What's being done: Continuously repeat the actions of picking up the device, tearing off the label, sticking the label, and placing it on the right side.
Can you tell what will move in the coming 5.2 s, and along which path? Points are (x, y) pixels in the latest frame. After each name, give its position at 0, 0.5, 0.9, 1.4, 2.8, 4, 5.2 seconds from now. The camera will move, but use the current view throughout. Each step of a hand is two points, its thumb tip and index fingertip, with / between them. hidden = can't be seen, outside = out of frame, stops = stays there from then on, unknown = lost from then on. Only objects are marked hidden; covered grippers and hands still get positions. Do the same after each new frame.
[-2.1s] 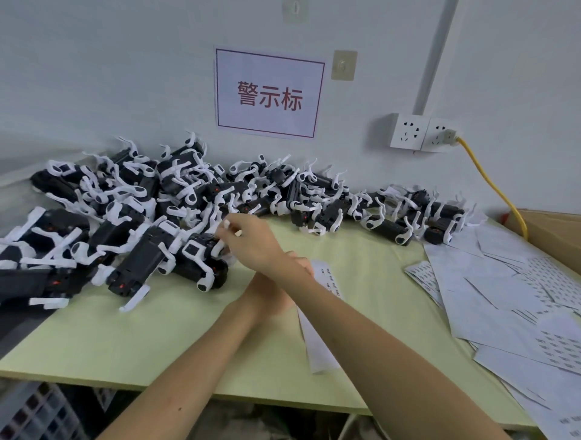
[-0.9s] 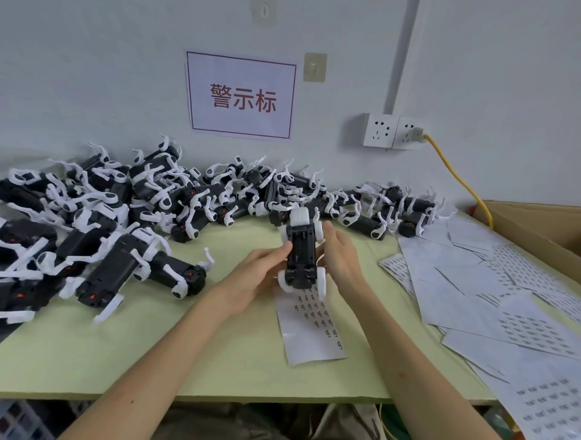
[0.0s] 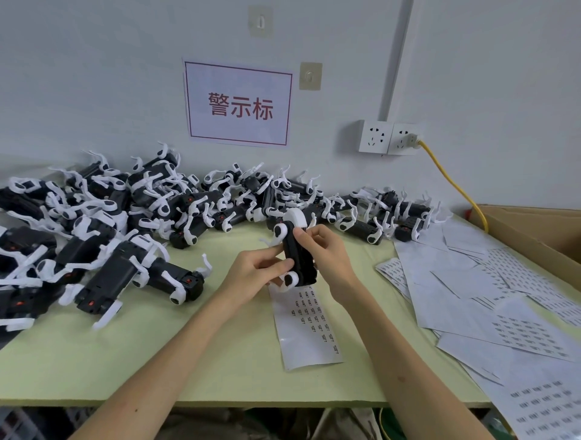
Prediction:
black and white robot dog toy: (298, 249) (287, 255) (258, 237) (272, 223) (243, 251) (262, 261) (263, 262)
narrow white label sheet: (304, 322) (304, 322) (304, 322) (304, 322) (300, 311) (295, 297) (289, 296)
left hand: (290, 261)/(296, 243) (287, 258)/(292, 266) (261, 234)/(270, 240) (229, 217)/(271, 229) (243, 226)/(255, 243) (270, 238)/(289, 237) (272, 246)/(288, 244)
right hand: (294, 229)/(304, 245) (295, 239)/(291, 239) (270, 254)/(270, 231) (295, 230)/(288, 219) (296, 279)/(297, 260) (300, 251)/(299, 233) (298, 245)/(299, 245)

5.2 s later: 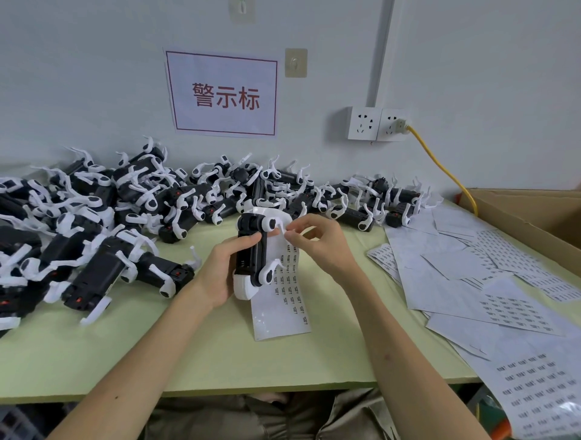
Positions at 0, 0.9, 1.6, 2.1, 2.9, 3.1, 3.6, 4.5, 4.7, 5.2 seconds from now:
narrow white label sheet: (279, 284) (274, 286) (273, 287) (290, 287) stops
small white sticker label: hidden (296, 225) (306, 219) (299, 231) (281, 229) (283, 229) (284, 236) (284, 234) (291, 232) (266, 236)
left hand: (260, 235)/(277, 232) (255, 228)/(279, 230) (259, 229)/(281, 233) (251, 226)/(266, 231) (250, 222)/(269, 235) (252, 223)/(273, 232) (258, 228)/(274, 240) (263, 231)/(277, 242) (257, 224)/(271, 238) (244, 213)/(272, 234)
right hand: (287, 233)/(288, 233) (297, 228)/(295, 232) (312, 220)/(308, 224) (303, 233)/(297, 210) (284, 231)/(282, 234) (287, 232)/(288, 236) (290, 238)/(289, 240) (287, 232)/(285, 236) (297, 225)/(296, 228) (270, 235)/(272, 242)

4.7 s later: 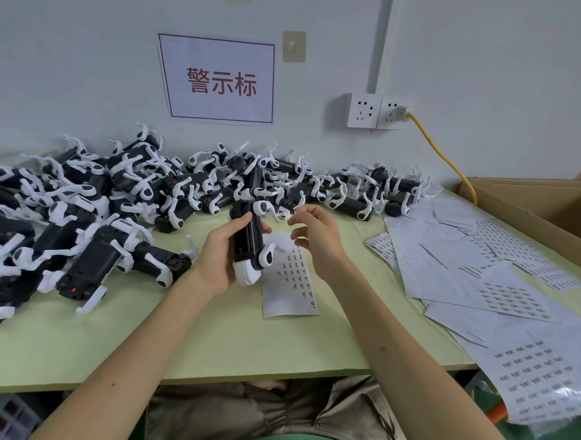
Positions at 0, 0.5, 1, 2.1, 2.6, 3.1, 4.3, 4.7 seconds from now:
black and white robot dog toy: (248, 239) (247, 240) (250, 240) (247, 243) (260, 236) (260, 240) (268, 233) (263, 220)
small white sticker label: (290, 220) (264, 224) (264, 223) (256, 225) (266, 223) hidden (275, 219) (275, 206)
left hand: (254, 212)/(269, 226) (241, 201)/(270, 223) (246, 204)/(275, 225) (247, 205)/(266, 231) (259, 211)/(282, 237) (262, 222)/(276, 241) (269, 227)/(270, 228) (247, 214)/(260, 211)
right hand: (295, 214)/(294, 217) (268, 223)/(270, 231) (266, 220)/(267, 228) (284, 207)/(283, 208) (281, 205)/(287, 225) (276, 208)/(283, 228) (292, 201)/(290, 217) (297, 203)/(295, 221)

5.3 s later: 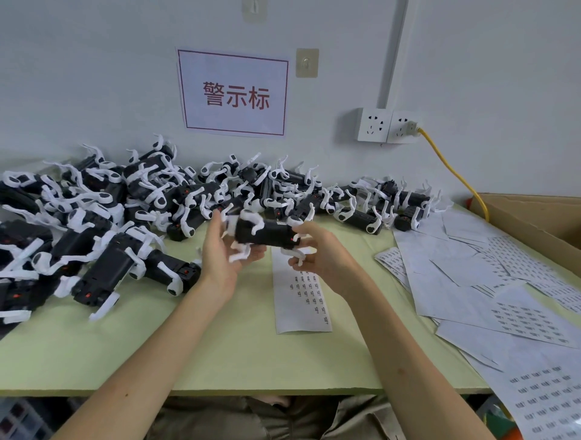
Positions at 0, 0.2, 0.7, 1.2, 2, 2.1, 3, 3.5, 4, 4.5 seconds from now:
black and white robot dog toy: (263, 233) (340, 200) hidden hidden hidden hidden hidden hidden hidden hidden
narrow white label sheet: (300, 289) (300, 289) (300, 289) (300, 290) (283, 280) (282, 285) (281, 297) (283, 305) stops
small white sticker label: hidden hidden hidden hidden hidden hidden (286, 243) (292, 233) (290, 241) (294, 230)
left hand: (222, 211)/(250, 223) (261, 240)/(253, 234) (279, 263)/(269, 249) (278, 268)/(269, 251) (276, 241)/(279, 237) (279, 244)/(280, 240) (279, 255)/(281, 252) (273, 252)/(258, 216) (278, 253)/(290, 240) (279, 254)/(292, 226)
right hand: (293, 230)/(288, 238) (355, 208)/(349, 217) (442, 190)/(434, 184) (296, 264)/(305, 246) (284, 244)/(290, 226) (279, 247)/(285, 230) (289, 241)/(290, 247) (294, 236)/(292, 229) (292, 242)/(289, 226) (292, 232)/(293, 235)

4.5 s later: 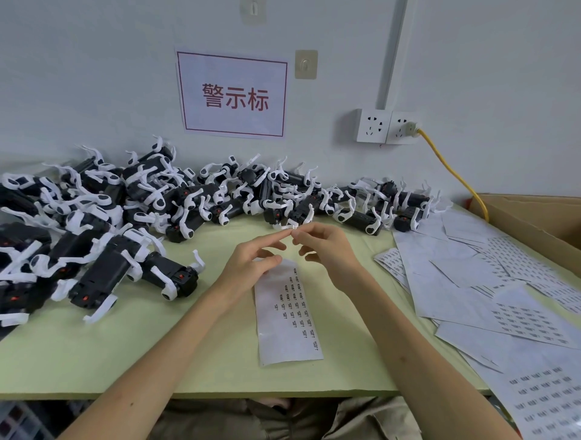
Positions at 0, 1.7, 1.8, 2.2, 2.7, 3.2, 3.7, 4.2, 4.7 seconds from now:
black and white robot dog toy: (167, 273) (219, 240) (242, 228) (283, 231) (273, 236) (281, 228) (279, 236) (297, 250) (280, 228)
right hand: (291, 233)/(292, 237) (224, 247)/(243, 186) (254, 229)/(281, 184) (312, 213)/(294, 231) (308, 222)/(327, 196) (280, 247)/(303, 204) (282, 242)/(296, 212) (297, 229)/(296, 213) (285, 240)/(298, 212)

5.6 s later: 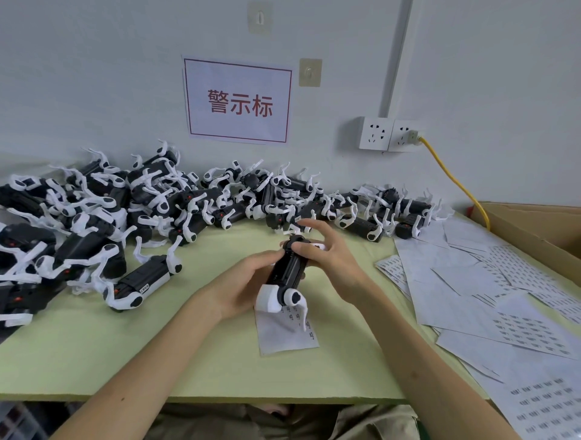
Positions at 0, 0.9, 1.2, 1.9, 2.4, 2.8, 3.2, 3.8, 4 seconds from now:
black and white robot dog toy: (287, 272) (282, 256) (282, 257) (283, 259) (281, 258) (265, 257) (270, 263) (274, 267) (274, 268)
left hand: (288, 249)/(303, 263) (275, 249)/(287, 240) (274, 250)/(284, 242) (274, 250)/(285, 241) (272, 251)/(286, 242) (264, 250)/(277, 238) (268, 245)/(291, 254) (283, 246)/(296, 264) (283, 248)/(298, 268)
right hand: (292, 247)/(296, 223) (298, 243)/(299, 253) (297, 243)/(298, 253) (296, 245)/(299, 253) (292, 247)/(304, 257) (313, 233)/(313, 231) (312, 222)/(293, 223) (310, 224)/(288, 240) (309, 222)/(289, 240)

